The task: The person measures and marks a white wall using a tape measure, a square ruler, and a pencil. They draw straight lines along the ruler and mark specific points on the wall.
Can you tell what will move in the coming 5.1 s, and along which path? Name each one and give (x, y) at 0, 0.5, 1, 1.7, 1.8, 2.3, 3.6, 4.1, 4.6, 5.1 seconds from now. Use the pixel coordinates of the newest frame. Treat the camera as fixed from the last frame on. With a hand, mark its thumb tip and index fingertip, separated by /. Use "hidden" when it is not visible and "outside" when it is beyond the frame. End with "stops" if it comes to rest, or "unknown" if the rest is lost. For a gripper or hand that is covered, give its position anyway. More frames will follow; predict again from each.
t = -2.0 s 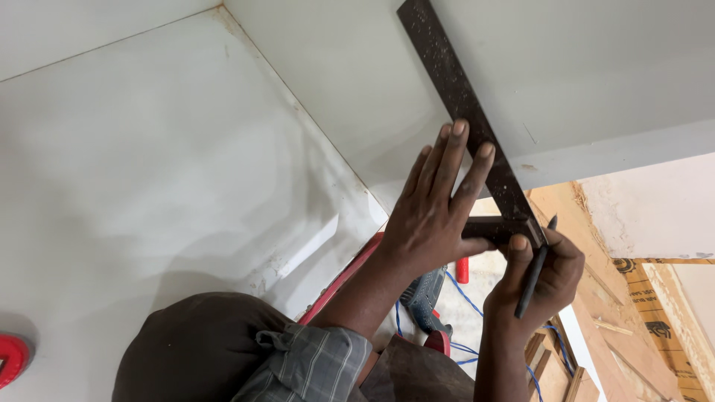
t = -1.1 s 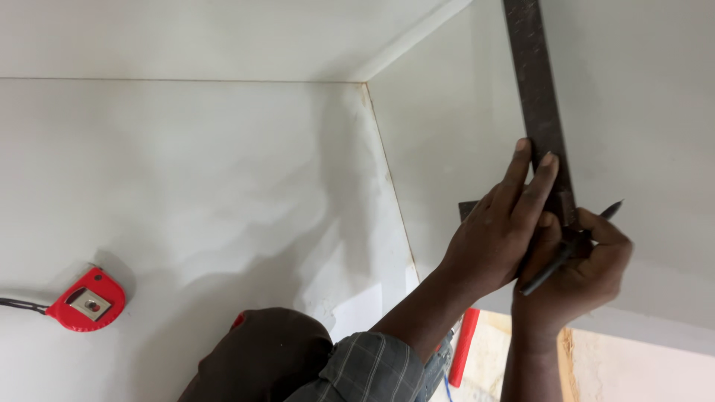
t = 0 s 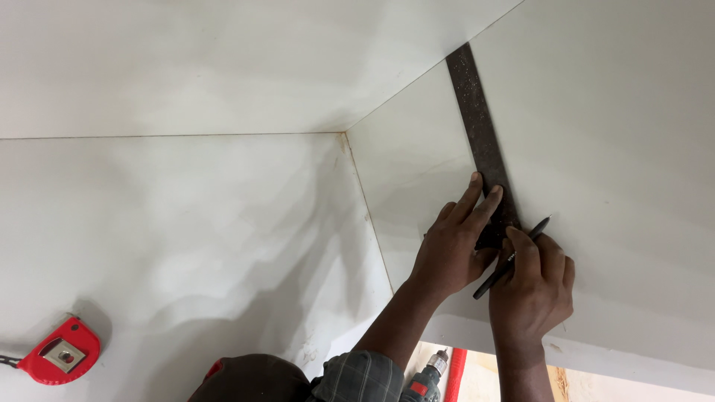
left hand: (490, 249)/(495, 186) (494, 247)/(498, 183) (495, 245)/(498, 182) (504, 247)/(493, 180) stops
right hand: (512, 237)/(515, 230) (515, 233)/(519, 226) (516, 235)/(520, 224) (515, 242)/(523, 232) (515, 243)/(523, 232) (514, 242)/(521, 232) (513, 253)/(523, 240) stops

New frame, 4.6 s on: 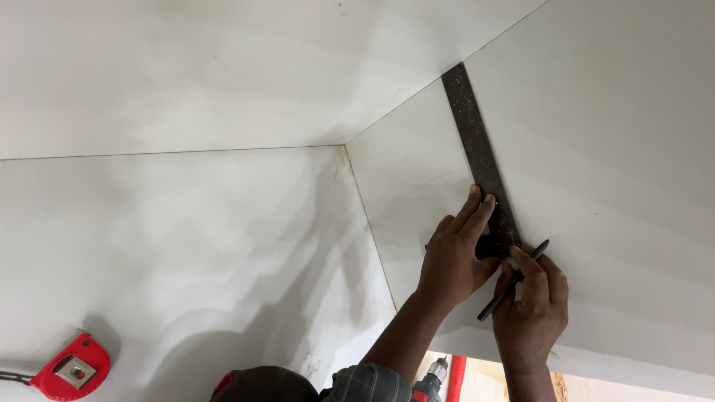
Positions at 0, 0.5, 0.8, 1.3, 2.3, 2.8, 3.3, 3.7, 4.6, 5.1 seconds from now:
black pen: (514, 279) (513, 280) (513, 280) (512, 279) (506, 108) (499, 119) (502, 127) (507, 129) (501, 131) (558, 364)
left hand: (497, 258)/(488, 194) (498, 258)/(487, 194) (498, 257)/(487, 193) (498, 257)/(485, 193) (496, 259)/(494, 199) (496, 260)/(493, 199) (498, 263)/(494, 198) (499, 264)/(495, 200) (498, 264)/(495, 201) (498, 260)/(498, 218)
right hand: (508, 265)/(518, 251) (508, 264)/(517, 251) (509, 264)/(518, 251) (507, 263)/(516, 250) (492, 106)/(495, 95) (488, 116)/(488, 105) (489, 122)/(489, 107) (495, 123)/(493, 111) (491, 123)/(490, 111) (537, 363)/(540, 349)

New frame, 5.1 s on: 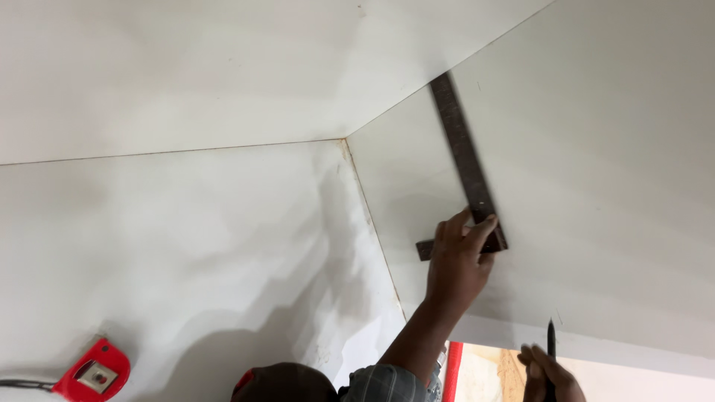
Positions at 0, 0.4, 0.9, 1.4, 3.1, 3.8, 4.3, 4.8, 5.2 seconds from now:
dark metal try square: (471, 176) (444, 200) (405, 253) (374, 259) (316, 251) stops
black pen: (551, 355) (520, 370) hidden hidden hidden (612, 126) (609, 105) (614, 116) (634, 42)
red and grey tape measure: (96, 374) (96, 374) (96, 374) (96, 374) hidden (474, 130) (463, 109) (473, 118) (465, 119)
left hand: (493, 256)/(492, 216) (485, 263)/(472, 238) (461, 319)/(445, 291) (418, 308)/(411, 285) (614, 161)/(613, 159) (347, 169)/(342, 161) (350, 173)/(328, 155) (348, 167)/(338, 152) (353, 173)/(337, 157)
right hand: (531, 355)/(534, 341) (495, 365)/(510, 348) (428, 341)/(427, 318) (427, 371)/(399, 344) (577, 102)/(590, 78) (568, 80)/(582, 66) (575, 75)/(593, 69) (584, 75)/(605, 75) (595, 69)/(620, 75)

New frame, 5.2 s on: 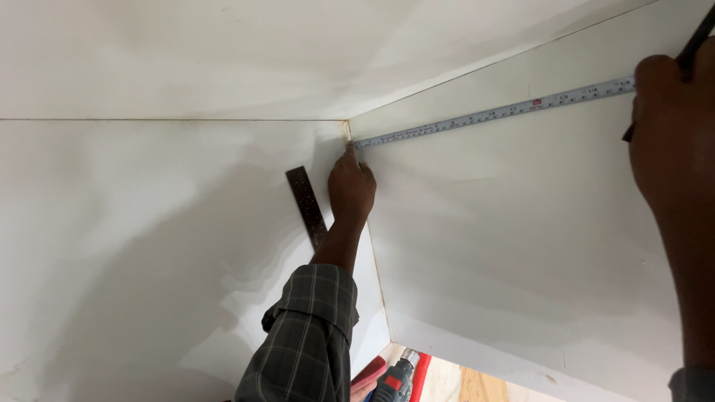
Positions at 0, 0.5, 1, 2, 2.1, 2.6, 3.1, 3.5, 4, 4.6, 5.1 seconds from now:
black pen: (686, 58) (685, 51) (682, 50) (683, 39) (686, 38) (685, 46) (684, 45) (681, 46) (678, 50) (569, 294) (353, 279)
red and grey tape measure: (503, 112) (500, 112) (497, 111) (495, 103) (496, 103) (499, 108) (500, 108) (498, 107) (497, 109) (474, 244) (351, 292)
left hand: (362, 162)/(348, 143) (364, 165)/(349, 144) (366, 166)/(348, 146) (368, 167)/(351, 147) (368, 168)/(352, 148) (366, 167)/(353, 148) (366, 167)/(353, 148) (365, 167)/(353, 149) (367, 167)/(353, 149) (367, 144)/(376, 142) (301, 214)/(315, 224)
right hand: (640, 82)/(665, 91) (639, 86)/(665, 94) (642, 87)/(667, 94) (643, 63)/(663, 85) (645, 56)/(655, 86) (643, 71)/(665, 79) (645, 76)/(665, 86) (636, 68)/(661, 79) (640, 76)/(661, 89) (527, 285)/(529, 285) (327, 291)/(331, 286)

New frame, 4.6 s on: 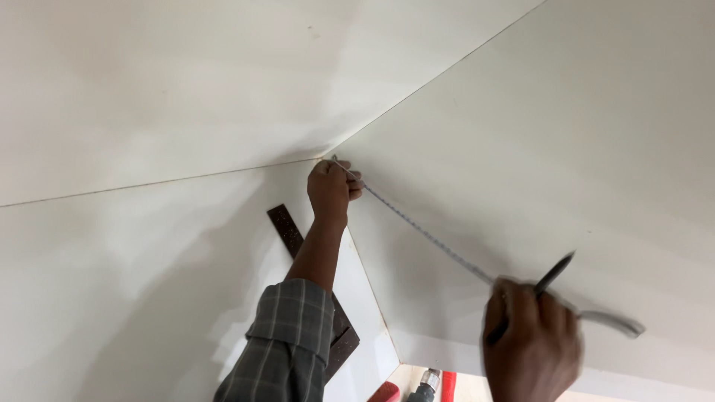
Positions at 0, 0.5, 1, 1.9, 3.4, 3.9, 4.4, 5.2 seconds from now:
dark metal try square: (338, 318) (338, 318) (338, 318) (327, 301) (320, 300) stops
black pen: (541, 287) (343, 301) (336, 314) (376, 326) (421, 262) (556, 258) (549, 215) (522, 208)
red and grey tape measure: (447, 250) (340, 314) (239, 374) (239, 374) (405, 294) (483, 238) (504, 226) (483, 241)
left hand: (339, 168)/(348, 165) (275, 250)/(294, 255) (260, 332)/(253, 310) (307, 310)/(295, 283) (408, 280)/(402, 267) (408, 158)/(409, 172) (465, 151)/(468, 169) (465, 160)/(463, 181)
right hand: (500, 284)/(503, 283) (318, 317)/(322, 312) (292, 349)/(314, 327) (331, 341)/(351, 329) (391, 296)/(416, 254) (510, 282)/(525, 273) (507, 235)/(519, 232) (462, 227)/(493, 213)

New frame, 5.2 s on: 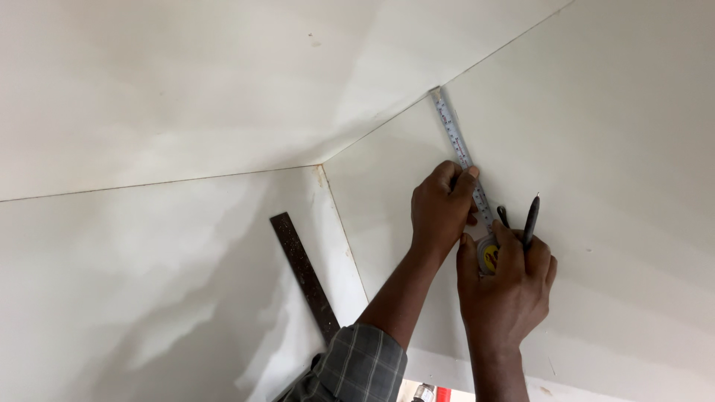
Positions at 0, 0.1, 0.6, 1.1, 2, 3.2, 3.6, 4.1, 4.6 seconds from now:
black pen: (531, 223) (530, 222) (521, 212) (566, 202) (496, 154) (480, 155) stops
red and grey tape measure: (489, 255) (490, 255) (487, 249) (483, 232) (485, 231) (483, 233) stops
right hand: (469, 238)/(500, 226) (469, 237)/(500, 225) (468, 237)/(495, 220) (512, 225)/(522, 189) (485, 146)/(492, 138) (469, 147)/(475, 141) stops

